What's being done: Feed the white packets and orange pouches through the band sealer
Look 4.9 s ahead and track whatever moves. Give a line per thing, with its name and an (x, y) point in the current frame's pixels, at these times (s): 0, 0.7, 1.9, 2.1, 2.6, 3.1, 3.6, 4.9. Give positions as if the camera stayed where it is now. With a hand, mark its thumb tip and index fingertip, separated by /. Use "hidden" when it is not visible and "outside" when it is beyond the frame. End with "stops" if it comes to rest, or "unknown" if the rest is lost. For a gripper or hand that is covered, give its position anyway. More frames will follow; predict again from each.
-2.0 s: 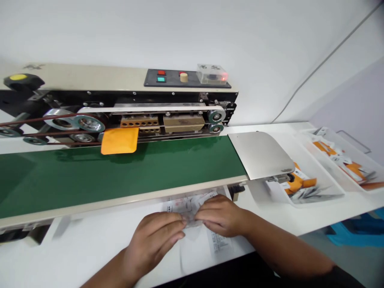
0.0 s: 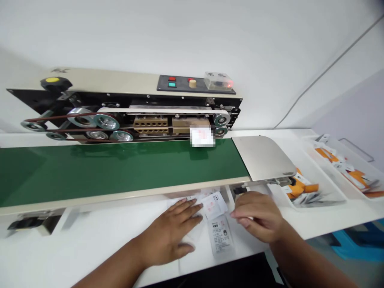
white printed packet: (197, 223) (199, 221) (239, 137) (238, 139) (234, 131) (235, 137) (237, 136) (232, 131)
left hand: (195, 249)/(206, 218) (187, 225)/(195, 221) (187, 234)/(191, 226) (187, 234)/(192, 229) (187, 227)/(192, 222) (189, 221)/(194, 220) (189, 224)/(194, 225) (188, 227)/(192, 231)
right hand: (241, 222)/(230, 221) (206, 234)/(196, 212) (243, 128)/(243, 129) (242, 131)/(242, 131) (237, 117)/(241, 120) (238, 147)/(237, 129) (240, 143)/(236, 143) (244, 138)/(234, 134)

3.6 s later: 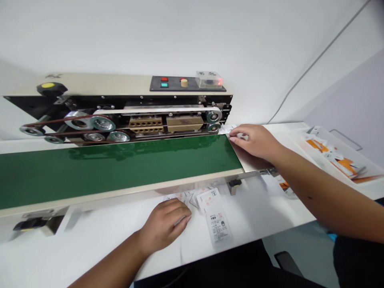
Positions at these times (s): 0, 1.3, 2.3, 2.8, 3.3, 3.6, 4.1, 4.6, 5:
white printed packet: (230, 132) (227, 128) (11, 157) (11, 157) (11, 157) (11, 157) (11, 157) (11, 157) hidden
white printed packet: (220, 227) (220, 227) hidden hidden (199, 237) (202, 229) (196, 215) (243, 136) (224, 129)
left hand: (187, 217)/(192, 218) (186, 219)/(190, 223) (182, 209)/(190, 196) (187, 215)/(194, 199) (190, 218)/(198, 203) (201, 242)/(209, 215) (187, 215)/(187, 211) (185, 219)/(187, 206) (186, 219)/(190, 209)
right hand: (232, 138)/(229, 139) (235, 133)/(226, 130) (215, 263)/(190, 240) (211, 232)/(196, 237) (209, 254)/(205, 256) (223, 286)/(222, 276) (207, 210)/(195, 204) (253, 141)/(246, 135) (232, 134)/(226, 130)

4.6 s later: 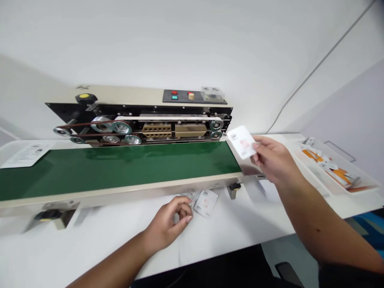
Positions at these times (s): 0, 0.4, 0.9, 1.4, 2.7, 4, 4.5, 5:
white printed packet: (242, 142) (225, 136) (203, 140) (203, 140) (203, 140) hidden hidden hidden
white printed packet: (206, 202) (206, 202) (201, 206) (196, 210) (238, 134) (171, 141) stops
white printed packet: hidden hidden hidden hidden (202, 203) (192, 201) (201, 201) (201, 209)
left hand: (189, 216)/(191, 204) (189, 217)/(193, 208) (189, 217)/(193, 214) (190, 216)/(193, 210) (185, 212)/(187, 213) (190, 213)/(194, 196) (192, 213)/(197, 212) (192, 213)/(196, 211)
right hand: (251, 146)/(245, 142) (233, 141)/(227, 137) (216, 217)/(196, 215) (206, 221)/(196, 226) (245, 143)/(240, 139) (208, 211)/(195, 208) (214, 205)/(208, 193) (207, 209)/(204, 206)

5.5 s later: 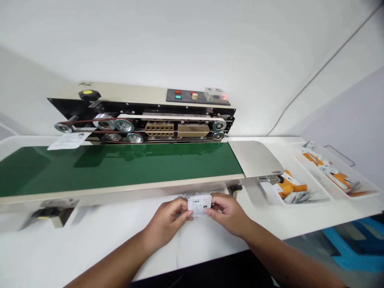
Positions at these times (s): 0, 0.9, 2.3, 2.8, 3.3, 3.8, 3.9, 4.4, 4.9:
white printed packet: (199, 205) (21, 154) (21, 154) (21, 154) (21, 154) (21, 154) (21, 154) hidden hidden
white printed packet: hidden hidden (192, 215) (198, 216) (220, 173) (251, 131) (245, 132) (236, 139) (223, 138)
left hand: (190, 212)/(190, 214) (189, 215)/(191, 214) (194, 223)/(197, 204) (195, 220)/(199, 217) (191, 218)/(195, 214) (190, 219)/(196, 220) stops
right hand: (205, 212)/(203, 209) (245, 163)/(242, 153) (210, 221)/(202, 231) (213, 207)/(208, 205) (229, 175)/(225, 177) (252, 141)/(253, 142) (247, 138)/(248, 137) (237, 132)/(239, 130) (232, 137)/(232, 126)

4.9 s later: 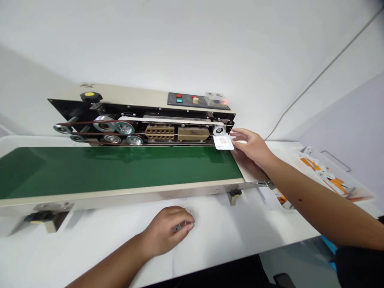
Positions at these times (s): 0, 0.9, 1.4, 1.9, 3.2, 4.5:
white printed packet: (223, 142) (177, 143) (177, 143) (177, 143) (177, 143) hidden
white printed packet: (182, 224) (186, 219) (194, 214) (223, 201) (188, 143) (188, 143)
left hand: (190, 224)/(194, 226) (185, 212)/(189, 215) (185, 214)/(191, 205) (185, 220)/(187, 217) (168, 233)/(175, 218) (190, 228)/(192, 221)
right hand: (232, 141)/(232, 131) (189, 228)/(182, 218) (200, 212)/(195, 211) (231, 194)/(225, 194) (163, 260)/(150, 228) (216, 206)/(208, 205)

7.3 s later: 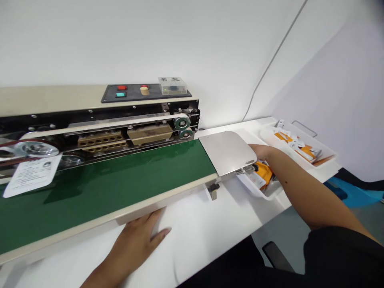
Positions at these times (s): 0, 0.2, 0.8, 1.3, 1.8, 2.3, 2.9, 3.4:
bunch of white packets and orange pouches: hidden (247, 140) (249, 139) (249, 140) (250, 141) (248, 137) (247, 133) (273, 127)
left hand: (167, 229)/(164, 208) (166, 229)/(165, 206) (165, 226)/(165, 200) (166, 227)/(165, 200) (166, 228)/(165, 201) (166, 228)/(166, 201) (167, 229)/(166, 201) (167, 229)/(166, 204)
right hand: (242, 164)/(235, 157) (243, 151)/(242, 145) (245, 148)/(247, 143) (247, 170)/(236, 161) (245, 151)/(244, 144) (248, 170)/(236, 161) (248, 141)/(253, 130) (279, 124)/(293, 117)

